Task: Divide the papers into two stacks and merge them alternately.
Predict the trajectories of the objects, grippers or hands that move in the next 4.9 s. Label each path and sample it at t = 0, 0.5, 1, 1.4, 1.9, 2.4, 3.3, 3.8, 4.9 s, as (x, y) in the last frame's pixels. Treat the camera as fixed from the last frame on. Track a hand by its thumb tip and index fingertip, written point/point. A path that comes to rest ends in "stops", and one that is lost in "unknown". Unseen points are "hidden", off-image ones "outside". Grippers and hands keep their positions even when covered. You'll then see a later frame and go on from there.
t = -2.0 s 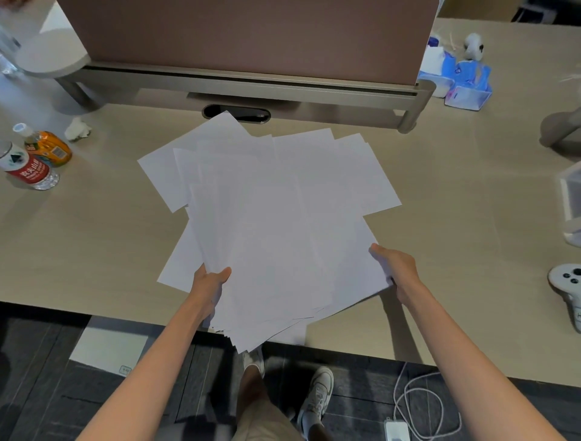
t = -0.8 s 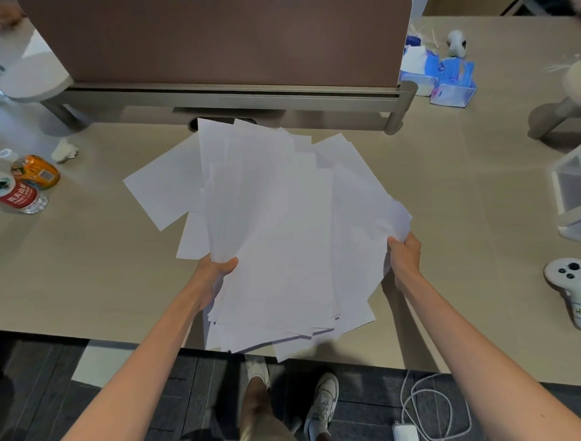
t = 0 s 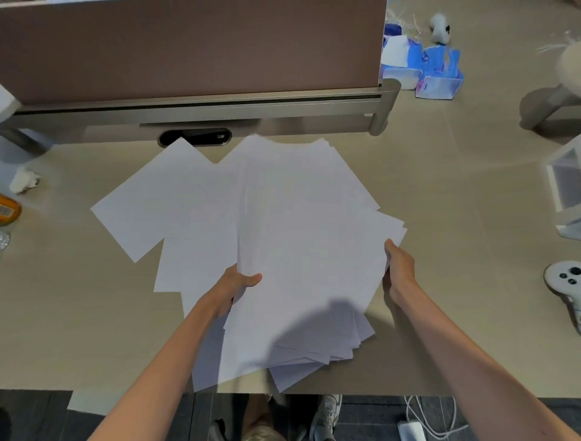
stack of white paper: (309, 255) (318, 255) (327, 253) (327, 246) (319, 249) (321, 252) (313, 268) (323, 263) (312, 264)
white paper sheet: hidden hidden hidden (238, 310) (211, 316) (207, 319) (192, 255) (238, 258) (283, 271)
left hand: (267, 276)/(264, 260) (276, 259)/(272, 239) (262, 258)/(267, 250) (225, 247)/(213, 242) (233, 223)/(226, 219) (241, 261)/(233, 230) (215, 193)/(221, 196) (282, 201)/(285, 203) (243, 250)/(224, 252)
right hand: (385, 244)/(377, 247) (366, 238)/(359, 241) (357, 262)/(360, 246) (360, 263)/(363, 248) (351, 265)/(353, 250) (351, 268)/(353, 255) (345, 270)/(350, 253) (344, 268)/(347, 252) (344, 264)/(348, 255)

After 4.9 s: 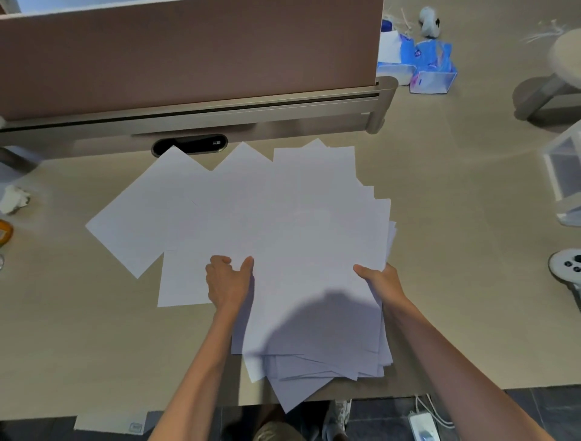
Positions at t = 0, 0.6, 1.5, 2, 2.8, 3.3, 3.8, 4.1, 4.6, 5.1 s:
stack of white paper: (320, 268) (325, 271) (323, 256) (316, 265) (304, 270) (314, 273) (307, 254) (304, 255) (285, 256) (263, 258)
white paper sheet: (243, 191) (243, 191) (216, 189) (168, 177) (276, 262) hidden hidden hidden hidden hidden
white paper sheet: hidden hidden hidden hidden hidden (237, 298) (231, 302) (220, 281) (199, 284) (114, 235)
left hand: (249, 259)/(229, 262) (271, 274)/(258, 265) (230, 213)/(241, 217) (187, 199)/(192, 194) (249, 272)/(238, 262) (282, 289)/(271, 268) (233, 284)/(215, 300) (217, 278)/(223, 275) (186, 255)/(197, 253) (102, 183)/(122, 188)
right hand: (353, 267)/(356, 257) (348, 272)/(353, 260) (354, 274)/(358, 253) (344, 276)/(348, 260) (347, 261)/(339, 264) (334, 280)/(337, 268) (346, 279)/(348, 265) (340, 273)/(337, 261) (324, 265)/(321, 246) (290, 261)/(292, 251)

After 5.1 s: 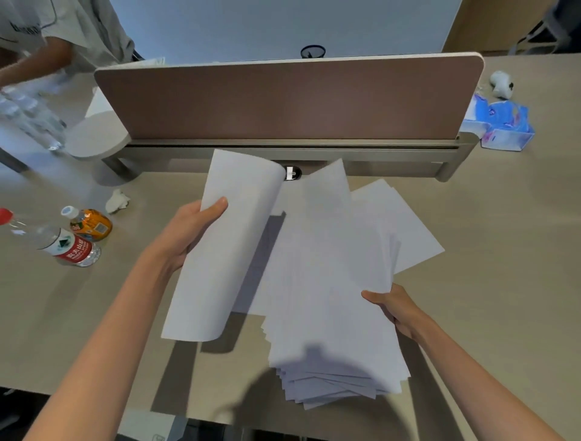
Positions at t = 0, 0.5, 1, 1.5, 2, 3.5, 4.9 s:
stack of white paper: (331, 286) (327, 291) (335, 291) (331, 283) (314, 276) (285, 279) (287, 279)
white paper sheet: (222, 246) (289, 287) (325, 299) hidden hidden hidden hidden
white paper sheets: (395, 223) (395, 223) (395, 223) (395, 223) (395, 223) (381, 229) (400, 226)
left hand: (227, 201)/(237, 206) (270, 246)/(276, 251) (302, 274)/(291, 278) (289, 274)/(264, 256) (286, 286)/(289, 281) (258, 293)/(256, 278) (256, 295)/(252, 283)
right hand: (360, 294)/(360, 284) (375, 281)/(370, 287) (366, 291)/(361, 289) (368, 302)/(369, 280) (352, 286)/(353, 268) (391, 249)/(439, 244) (385, 272)/(386, 264)

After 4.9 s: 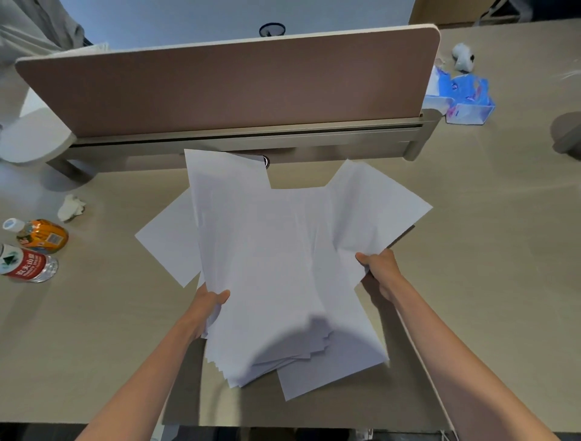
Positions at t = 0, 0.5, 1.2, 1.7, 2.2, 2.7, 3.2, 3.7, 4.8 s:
stack of white paper: (261, 273) (267, 271) (269, 274) (278, 272) (299, 271) (304, 274) (337, 292) (342, 275) (315, 282)
white paper sheets: (368, 211) (374, 275) (365, 270) (371, 265) (376, 278) (381, 272) hidden hidden hidden
white paper sheet: hidden hidden hidden hidden hidden hidden (255, 220) (244, 209) (217, 210)
left hand: (230, 293)/(225, 281) (230, 296)/(224, 283) (235, 301)/(230, 286) (246, 290)/(242, 276) (265, 282)/(257, 272) (262, 294)/(259, 282) (311, 314)/(309, 304) (272, 300)/(279, 293) (238, 239)/(246, 241)
right hand: (358, 257)/(358, 249) (397, 288)/(407, 286) (379, 266)/(379, 270) (374, 270)/(368, 264) (359, 290)/(349, 277) (370, 284)/(368, 273) (368, 300)/(366, 290) (386, 299)/(383, 282) (349, 300)/(353, 279)

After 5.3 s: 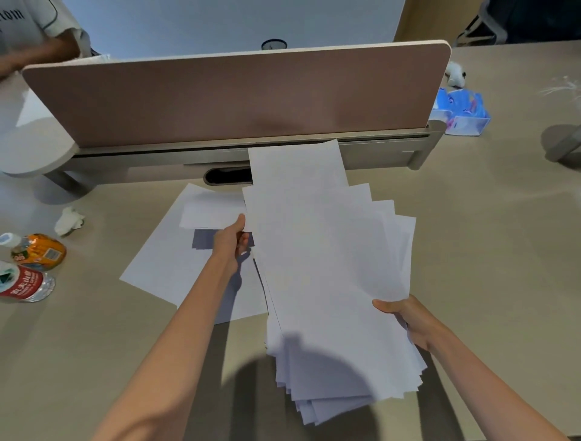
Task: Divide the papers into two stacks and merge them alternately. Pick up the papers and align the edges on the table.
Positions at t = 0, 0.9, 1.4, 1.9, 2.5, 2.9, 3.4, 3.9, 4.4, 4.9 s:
stack of white paper: (331, 286) (320, 285) stops
white paper sheet: (218, 209) (274, 289) (321, 291) hidden hidden hidden hidden hidden hidden hidden
white paper sheet: (172, 253) (172, 253) (172, 253) (172, 253) (191, 246) (216, 257) (204, 248) (243, 251) (315, 291) hidden
left hand: (244, 215)/(248, 231) (233, 246)/(250, 248) (286, 267)/(285, 275) (212, 253)/(213, 243) (179, 255)/(159, 240) (190, 260)/(169, 261) (177, 257)/(178, 244) (210, 262)/(206, 245) (276, 295)/(270, 299) (283, 286)/(255, 291)
right hand: (370, 306)/(370, 284) (363, 301)/(367, 290) (360, 301)/(382, 286) (320, 296)/(321, 270) (250, 296)/(262, 278) (250, 294)/(259, 271) (257, 292)/(260, 271) (273, 254)/(272, 250) (359, 293)/(368, 296) (369, 269)/(378, 280)

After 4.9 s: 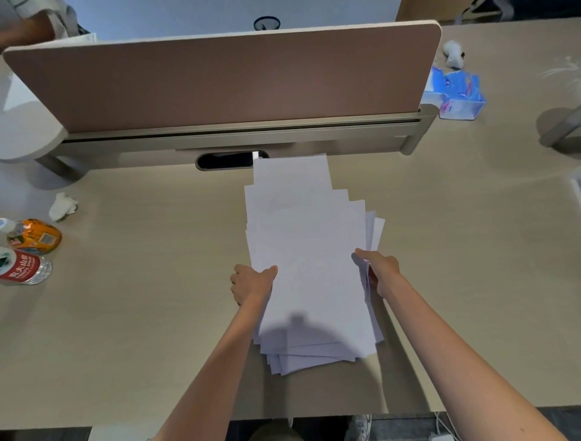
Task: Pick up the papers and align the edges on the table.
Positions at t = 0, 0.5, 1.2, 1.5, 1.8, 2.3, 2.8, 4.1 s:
stack of white paper: (310, 268) (313, 271) (309, 266) (310, 250) (299, 239) (278, 149) (283, 158) (298, 125)
left hand: (273, 270)/(246, 274) (275, 279)/(266, 284) (274, 278)/(265, 286) (273, 274)/(261, 263) (262, 269)/(271, 259) (237, 205)/(240, 197) (244, 237)/(245, 210) (262, 190)/(256, 162)
right hand: (356, 253)/(364, 263) (346, 258)/(353, 267) (343, 282)/(346, 270) (351, 279)/(355, 266) (354, 274)/(357, 267) (346, 220)/(352, 209) (353, 236)/(357, 200) (335, 198)/(349, 179)

